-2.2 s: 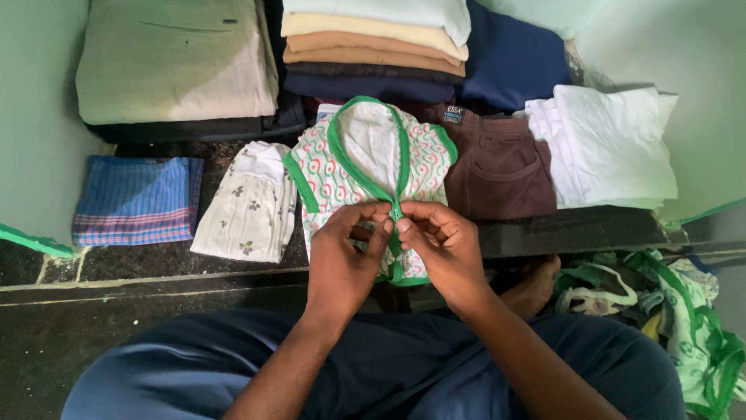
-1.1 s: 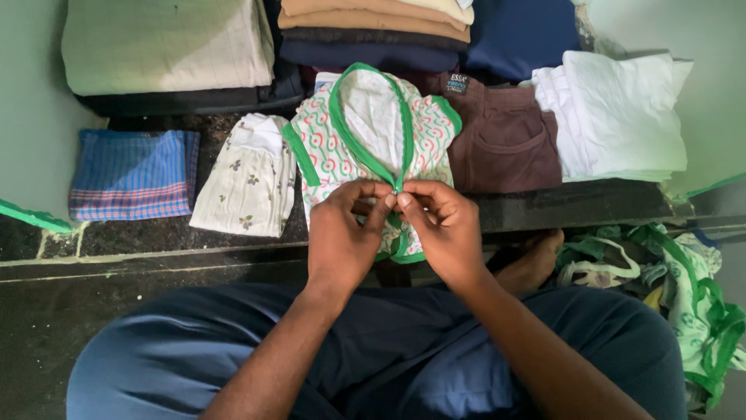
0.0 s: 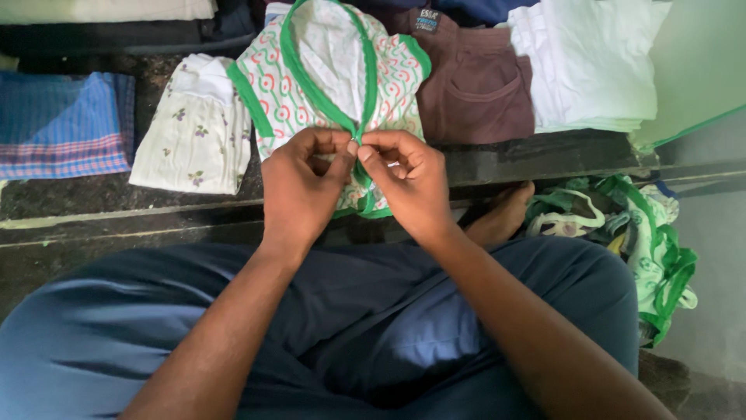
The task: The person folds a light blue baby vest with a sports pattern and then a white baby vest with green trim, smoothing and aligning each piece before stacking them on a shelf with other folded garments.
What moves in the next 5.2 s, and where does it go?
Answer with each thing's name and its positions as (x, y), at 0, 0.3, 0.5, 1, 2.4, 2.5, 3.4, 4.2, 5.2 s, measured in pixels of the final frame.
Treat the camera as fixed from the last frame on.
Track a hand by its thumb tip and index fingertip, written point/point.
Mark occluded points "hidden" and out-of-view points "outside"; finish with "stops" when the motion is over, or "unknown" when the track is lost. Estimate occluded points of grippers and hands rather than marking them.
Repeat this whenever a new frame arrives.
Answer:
white baby vest with green trim: (336, 107) (336, 102) (333, 102) (341, 99) (341, 105) (341, 104) (345, 104) (346, 123) (382, 77)
left hand: (351, 147)/(344, 140) (354, 144)/(344, 140) (352, 145)/(344, 142) (354, 146)/(348, 139) (356, 151)/(354, 152) (353, 149)/(352, 150) (355, 149)/(347, 143) (289, 82)/(205, 20) (249, 35)/(243, 16)
right hand: (364, 153)/(363, 142) (363, 151)/(363, 143) (363, 151)/(364, 141) (369, 149)/(369, 147) (367, 162)/(372, 149) (367, 163)/(370, 149) (377, 157)/(376, 153) (401, 65)/(406, 54) outside

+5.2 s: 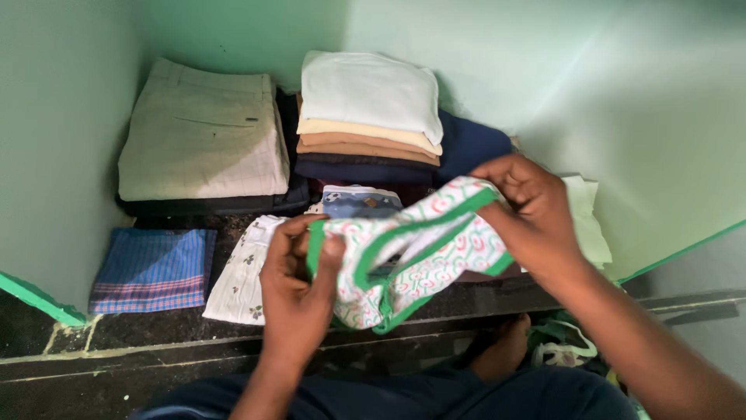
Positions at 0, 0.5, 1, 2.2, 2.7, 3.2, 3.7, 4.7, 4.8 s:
white baby vest with green trim: (408, 257) (422, 279) (398, 261) (412, 262) (409, 263) (394, 275) (398, 281) (384, 317) (378, 320)
left hand: (334, 242)/(327, 230) (346, 223)/(331, 207) (399, 313)/(384, 294) (409, 360)/(394, 361) (412, 303)/(422, 325) (341, 327)/(341, 330) (366, 326)/(359, 316) (328, 305)/(336, 305) (323, 311)/(332, 309)
right hand: (481, 202)/(475, 180) (492, 188)/(493, 169) (422, 319)/(433, 291) (460, 277)/(452, 261) (441, 293)/(441, 274) (444, 290)/(445, 286) (442, 236)/(441, 226) (412, 346)/(407, 334) (426, 334)/(422, 318)

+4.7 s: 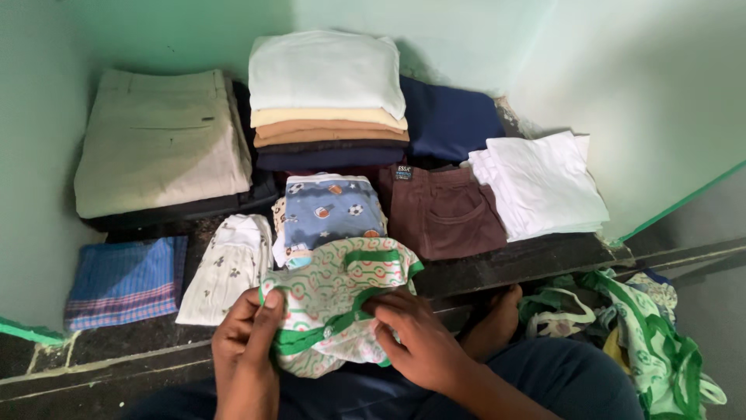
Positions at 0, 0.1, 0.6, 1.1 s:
white baby vest with green trim: (340, 303) (333, 307) (369, 292) (393, 280)
left hand: (274, 299)/(286, 297) (268, 306)/(281, 302) (263, 296)/(269, 303) (284, 304)/(281, 285)
right hand: (374, 329)/(369, 317) (388, 314)/(384, 299) (461, 256)/(465, 238) (461, 253)/(476, 225)

